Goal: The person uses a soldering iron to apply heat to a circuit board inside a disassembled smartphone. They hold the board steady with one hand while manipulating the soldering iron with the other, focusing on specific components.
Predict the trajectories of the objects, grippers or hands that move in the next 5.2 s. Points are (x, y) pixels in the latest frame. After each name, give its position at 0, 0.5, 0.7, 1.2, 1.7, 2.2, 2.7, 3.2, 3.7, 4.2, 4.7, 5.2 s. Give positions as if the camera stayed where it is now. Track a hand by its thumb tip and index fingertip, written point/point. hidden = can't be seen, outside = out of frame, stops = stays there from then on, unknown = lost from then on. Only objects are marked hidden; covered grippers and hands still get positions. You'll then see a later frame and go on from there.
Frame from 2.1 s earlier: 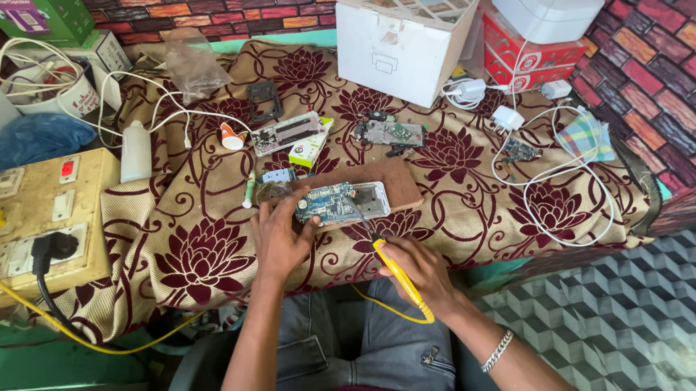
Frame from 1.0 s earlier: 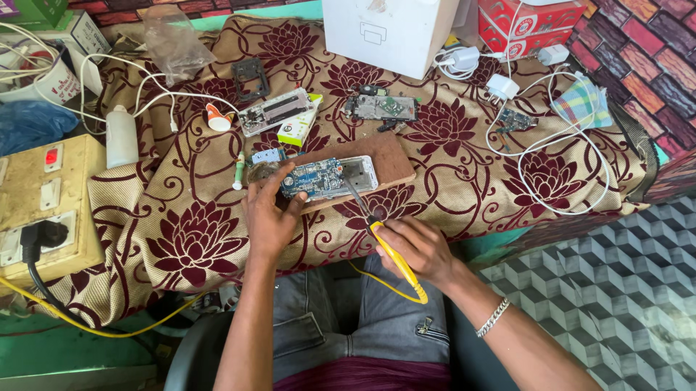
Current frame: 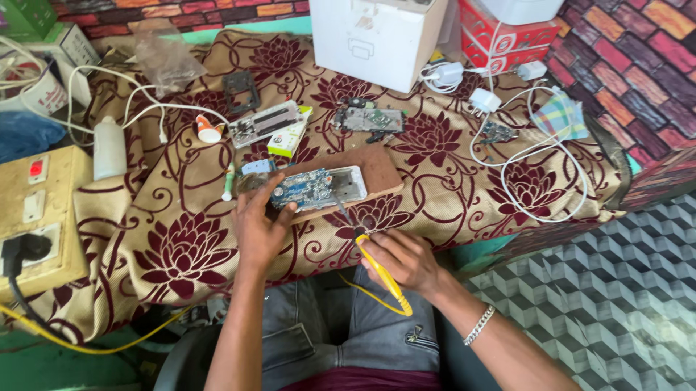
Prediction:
yellow soldering iron: (372, 255) (367, 250) (364, 244) (400, 211) (404, 200) stops
right hand: (364, 257)/(364, 240) (360, 255)/(361, 236) (356, 250)/(358, 231) (406, 207)/(390, 198) (426, 192)/(393, 199) (428, 194)/(397, 191) stops

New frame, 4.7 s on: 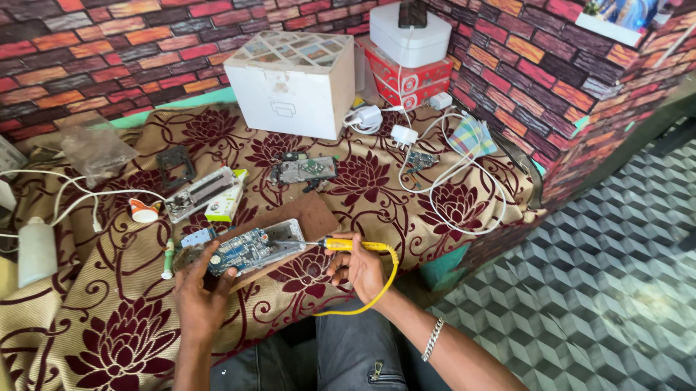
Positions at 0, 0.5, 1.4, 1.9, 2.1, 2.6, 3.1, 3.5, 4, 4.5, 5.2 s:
yellow soldering iron: (343, 244) (343, 244) (342, 244) (326, 283) (310, 306) (304, 309) (296, 312) (298, 309) (302, 303) (300, 306) (312, 295)
right hand: (361, 236)/(336, 237) (361, 234)/(336, 237) (362, 234)/(337, 235) (322, 284)/(313, 266) (306, 306)/(297, 288) (296, 310)/(288, 291) (291, 318)/(282, 296) (291, 322)/(287, 287) (296, 312)/(297, 277) (294, 319)/(290, 285) (305, 305)/(304, 272)

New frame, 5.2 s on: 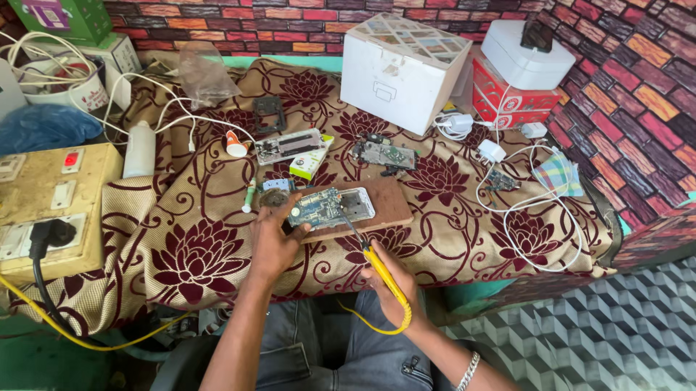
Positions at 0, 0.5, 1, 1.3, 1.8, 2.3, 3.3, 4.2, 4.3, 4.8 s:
yellow soldering iron: (377, 265) (372, 270) (365, 277) (368, 277) (362, 280) (363, 280) (382, 263) (366, 273) (358, 278) (367, 272)
right hand: (369, 272)/(375, 242) (362, 278)/(372, 245) (350, 286)/(362, 250) (354, 286)/(366, 258) (352, 290)/(359, 281) (349, 291)/(369, 283) (370, 266)/(382, 257) (349, 270)/(366, 265) (345, 273)/(360, 275) (355, 273)/(365, 270)

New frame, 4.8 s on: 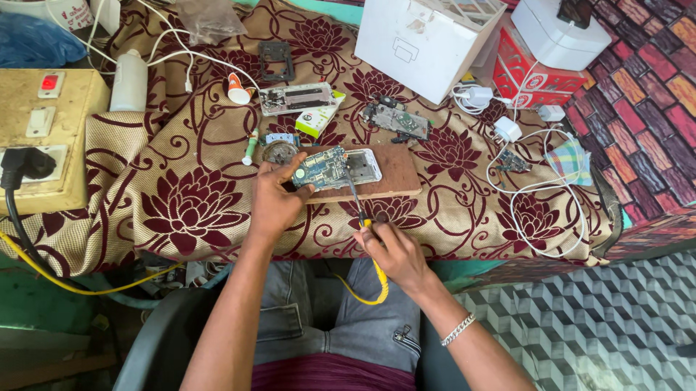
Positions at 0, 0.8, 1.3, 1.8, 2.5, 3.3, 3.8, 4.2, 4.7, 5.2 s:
yellow soldering iron: (370, 237) (379, 237) (376, 240) (375, 239) (374, 236) (380, 227) (351, 239) (383, 223) (358, 236) (359, 235)
right hand: (357, 237)/(368, 234) (369, 244)/(367, 229) (359, 250)/(372, 228) (358, 251)/(372, 228) (353, 245)/(378, 226) (367, 224)/(378, 217) (334, 243)/(356, 235) (371, 219)/(382, 211) (343, 238)/(360, 230) (345, 239)/(353, 227)

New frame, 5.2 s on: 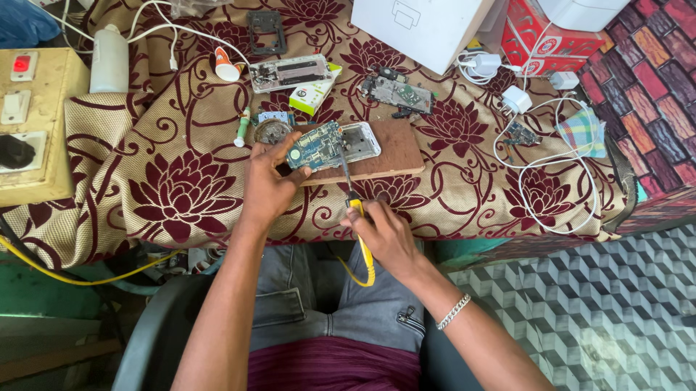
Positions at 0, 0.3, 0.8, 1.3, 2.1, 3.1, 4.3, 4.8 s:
yellow soldering iron: (359, 219) (356, 219) (385, 218) (385, 217) (386, 220) (370, 224) (367, 231) (374, 228)
right hand: (345, 223)/(352, 211) (349, 226)/(349, 214) (369, 218)/(377, 208) (370, 218)/(378, 208) (369, 218)/(383, 205) (359, 224)/(368, 214) (355, 226)/(360, 220) (362, 223)/(366, 214)

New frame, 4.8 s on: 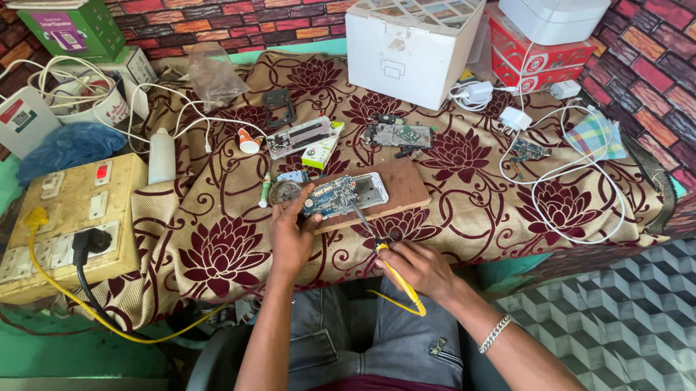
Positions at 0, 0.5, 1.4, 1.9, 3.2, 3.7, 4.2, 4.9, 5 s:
yellow soldering iron: (390, 264) (389, 262) (399, 248) (399, 247) (400, 248) (436, 218) (441, 192) (443, 202) (445, 202)
white smartphone body: (353, 194) (353, 194) (353, 194) (353, 194) (341, 199) (334, 193) (336, 201) (323, 187) (323, 187)
left hand: (322, 218)/(311, 186) (321, 218)/(312, 189) (320, 220)/(313, 190) (319, 220)/(313, 190) (324, 228)/(316, 192) (324, 226)/(316, 195) (326, 233)/(323, 188) (258, 201)/(240, 161) (262, 207)/(240, 162)
right hand: (380, 262)/(380, 252) (376, 264)/(377, 249) (388, 248)/(398, 242) (386, 249)/(397, 243) (388, 252)/(396, 234) (430, 224)/(432, 205) (456, 190)/(441, 188) (465, 192)/(446, 200) (466, 192)/(447, 199)

